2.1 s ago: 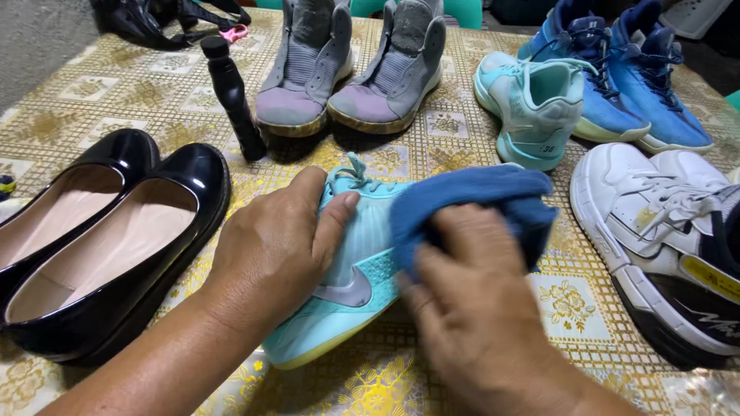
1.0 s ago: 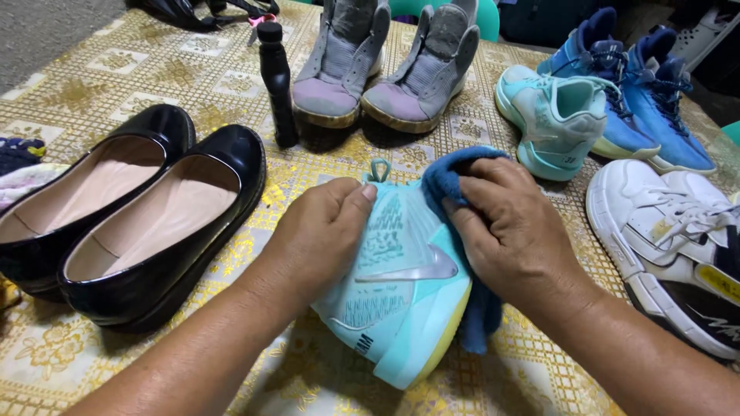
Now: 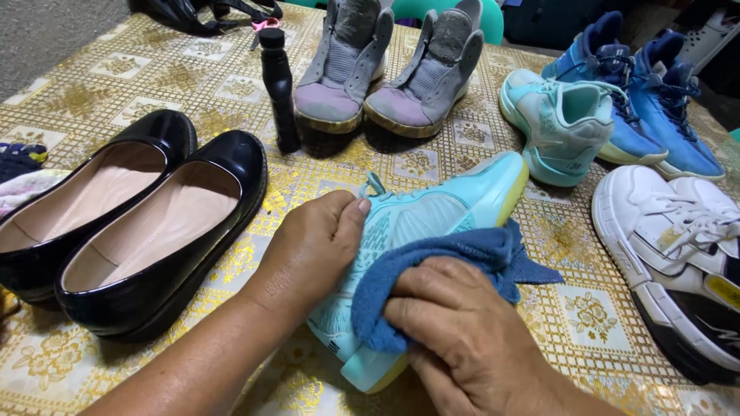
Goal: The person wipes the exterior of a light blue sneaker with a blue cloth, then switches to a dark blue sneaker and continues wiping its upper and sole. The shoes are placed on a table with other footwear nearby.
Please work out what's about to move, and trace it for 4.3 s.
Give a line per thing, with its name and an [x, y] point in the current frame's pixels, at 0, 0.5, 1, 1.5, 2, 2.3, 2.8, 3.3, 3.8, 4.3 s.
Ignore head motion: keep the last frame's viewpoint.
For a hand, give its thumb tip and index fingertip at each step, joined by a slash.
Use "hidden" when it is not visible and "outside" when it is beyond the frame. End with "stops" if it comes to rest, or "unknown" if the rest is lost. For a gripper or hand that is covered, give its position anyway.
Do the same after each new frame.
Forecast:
light blue sneaker with yellow sole: [410, 231] [394, 271] [387, 263] [416, 259] [433, 240] [439, 240] [444, 245] [437, 243] [416, 265] [407, 230]
blue cloth: [445, 260] [463, 213] [440, 251] [515, 227] [486, 226] [487, 227] [490, 223] [475, 218] [574, 214] [573, 279]
left hand: [363, 201]/[354, 225] [359, 206]/[350, 230] [354, 214]/[352, 232] [366, 201]/[344, 161] [452, 276]/[412, 194] [452, 274]/[411, 191] [453, 278]/[419, 194] [425, 271]/[403, 188] [364, 237]/[308, 195] [399, 255]/[394, 242]
right hand: [413, 353]/[382, 314] [447, 204]/[460, 192] [438, 317]/[427, 277] [522, 178]/[516, 169] [478, 181]/[473, 168] [478, 172]/[475, 167] [476, 149]/[476, 153] [468, 169]/[476, 178] [675, 174]/[613, 164] [677, 199]/[588, 201]

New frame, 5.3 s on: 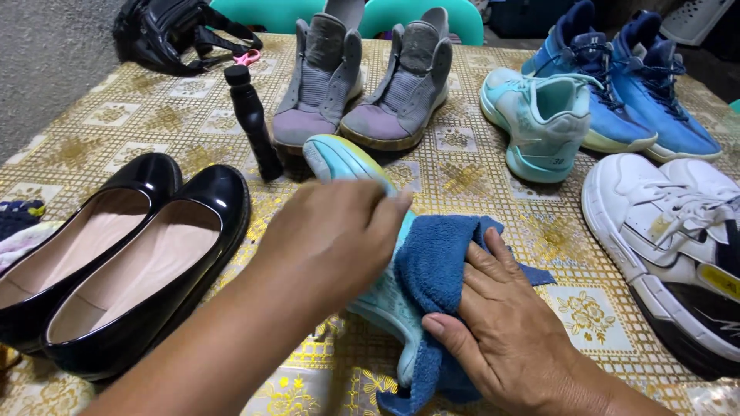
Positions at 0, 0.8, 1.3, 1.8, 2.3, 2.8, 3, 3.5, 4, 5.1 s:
light blue sneaker with yellow sole: [379, 277] [383, 265] [379, 272] [392, 261] [381, 268] [410, 253] [417, 252] [450, 238] [444, 239] [402, 232]
blue cloth: [445, 277] [438, 268] [424, 258] [471, 296] [427, 264] [558, 307] [610, 331] [547, 315] [533, 312] [479, 253]
left hand: [407, 205]/[381, 217] [395, 190]/[380, 147] [394, 191]/[380, 149] [396, 193]/[380, 153] [394, 192]/[378, 151] [408, 338]/[408, 215] [383, 304]/[421, 223] [442, 305]/[449, 216] [442, 302]/[443, 220] [386, 192]/[343, 136]
right hand: [432, 323]/[418, 268] [435, 304]/[449, 284] [405, 257]/[417, 251] [485, 356]/[482, 304] [423, 283]/[426, 245] [644, 365]/[632, 303] [700, 295]/[626, 295] [541, 322]/[536, 305] [541, 312]/[533, 295] [450, 320]/[446, 288]

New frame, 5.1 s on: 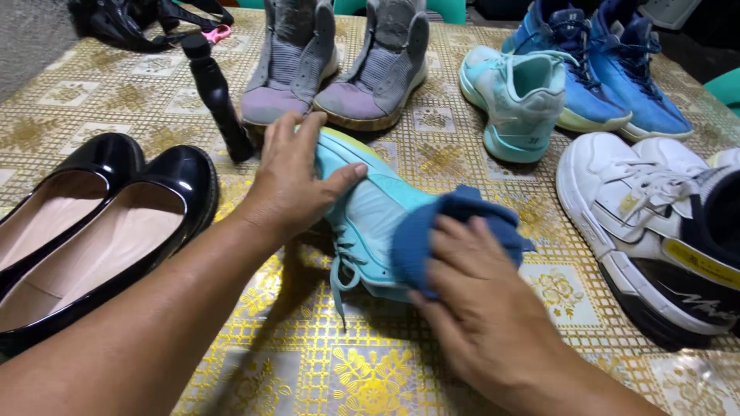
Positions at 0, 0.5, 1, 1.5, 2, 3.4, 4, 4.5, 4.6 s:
light blue sneaker with yellow sole: [376, 214] [383, 221] [387, 219] [336, 242] [341, 226] [360, 232] [378, 232] [421, 234] [430, 232]
blue cloth: [445, 231] [457, 240] [452, 239] [383, 290] [391, 268] [431, 269] [461, 263] [540, 317] [540, 310]
left hand: [359, 172]/[313, 113] [364, 177]/[318, 118] [353, 169]/[317, 122] [314, 150]/[292, 141] [307, 148]/[287, 143] [310, 152]/[284, 148] [311, 151]/[286, 152] [397, 248]/[366, 165] [438, 323]/[433, 213]
right hand: [416, 299]/[412, 267] [461, 303]/[437, 267] [463, 311]/[436, 274] [343, 242]/[333, 210] [390, 338]/[364, 292] [419, 342]/[405, 280] [456, 324]/[455, 274] [566, 296]/[543, 280] [571, 272]/[540, 269]

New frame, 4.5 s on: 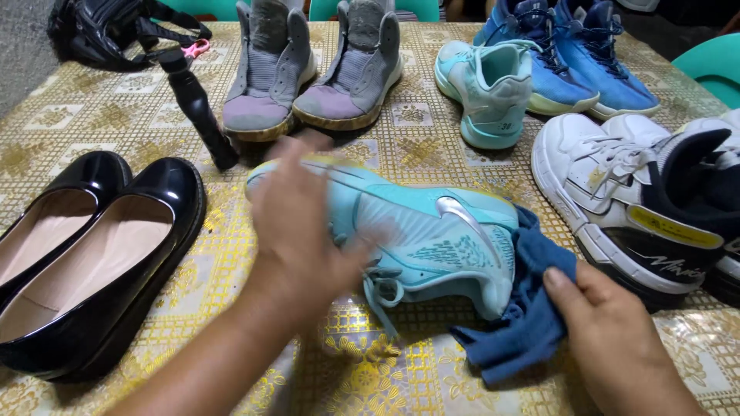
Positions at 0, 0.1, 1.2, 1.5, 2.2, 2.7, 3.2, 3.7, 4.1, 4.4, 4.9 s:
light blue sneaker with yellow sole: [399, 228] [407, 225] [320, 225] [322, 223] [320, 236] [318, 233] [316, 232] [314, 235] [307, 231] [320, 224] [332, 217]
blue cloth: [526, 300] [525, 294] [462, 237] [467, 239] [463, 263] [463, 259] [462, 263] [462, 264] [478, 295] [378, 244] [364, 260]
left hand: [378, 244]/[340, 164] [421, 313]/[408, 207] [446, 244]/[442, 227] [445, 242]/[445, 218] [448, 246]/[444, 220] [448, 247]/[443, 219] [446, 248]/[442, 218] [443, 252]/[441, 221] [423, 244]/[418, 196] [236, 207]/[233, 193] [241, 225]/[245, 213]
right hand: [549, 278]/[527, 264] [551, 254]/[523, 254] [464, 203]/[445, 194] [457, 159]/[439, 166] [474, 183]/[444, 190] [484, 214]/[469, 215] [476, 240]/[449, 229] [479, 237]/[471, 220] [525, 280]/[493, 273] [347, 335]/[331, 288] [338, 332]/[306, 293]

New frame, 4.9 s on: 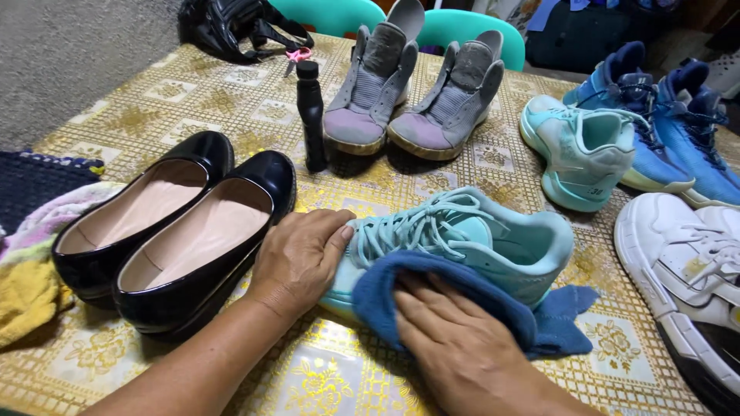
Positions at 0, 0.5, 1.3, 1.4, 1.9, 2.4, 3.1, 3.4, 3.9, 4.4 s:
light blue sneaker with yellow sole: [434, 240] [438, 241] [404, 254] [425, 262] [458, 257] [515, 281] [496, 278] [497, 292] [504, 291] [505, 290]
blue cloth: [462, 291] [452, 293] [552, 291] [564, 279] [566, 319] [563, 355] [571, 340] [535, 321] [564, 297] [554, 341]
left hand: [350, 229]/[349, 218] [349, 229]/[349, 219] [530, 274]/[525, 232] [558, 303]/[546, 254] [568, 311]/[550, 288] [519, 301]/[475, 240] [478, 316]/[483, 264] [474, 338]/[497, 281] [473, 307]/[456, 247] [481, 309]/[463, 237]
right hand: [422, 356]/[399, 309] [377, 352]/[356, 291] [556, 256]/[562, 212] [559, 242]/[549, 215] [611, 300]/[582, 273] [584, 377]/[576, 331] [574, 349]/[540, 290] [536, 251]/[501, 252] [537, 256]/[500, 260] [562, 295]/[521, 289]

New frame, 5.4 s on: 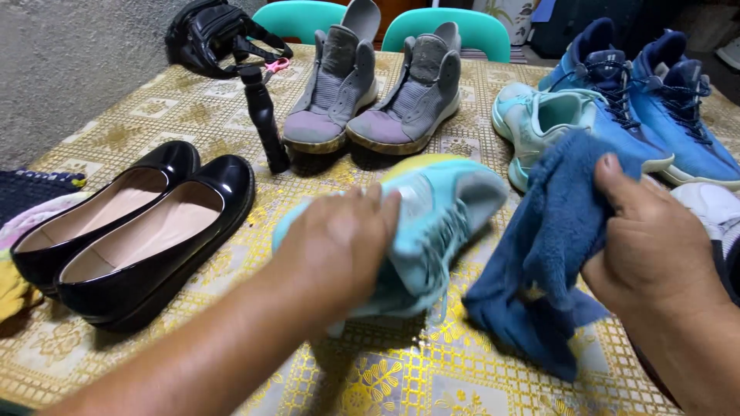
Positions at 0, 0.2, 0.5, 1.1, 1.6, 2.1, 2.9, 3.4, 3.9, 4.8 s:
light blue sneaker with yellow sole: [410, 237] [405, 254] [380, 267] [376, 269] [384, 267] [390, 266] [389, 267] [403, 263] [395, 267] [393, 193]
blue cloth: [549, 243] [498, 239] [442, 204] [406, 203] [420, 198] [453, 203] [443, 201] [501, 251] [462, 198] [380, 235]
left hand: [373, 245]/[386, 206] [381, 332]/[394, 254] [373, 336]/[276, 231] [358, 337]/[287, 239] [356, 338]/[285, 241] [355, 337]/[287, 239] [358, 335]/[292, 240] [357, 343]/[296, 240] [368, 338]/[295, 241] [349, 324]/[279, 226]
right hand: [612, 155]/[586, 161] [496, 201]/[485, 187] [427, 242]/[439, 193] [392, 243]/[392, 213] [421, 222]/[419, 197] [445, 214]/[449, 164] [409, 240]/[404, 185] [504, 184]/[497, 180] [433, 215]/[443, 185] [334, 298]/[309, 247]

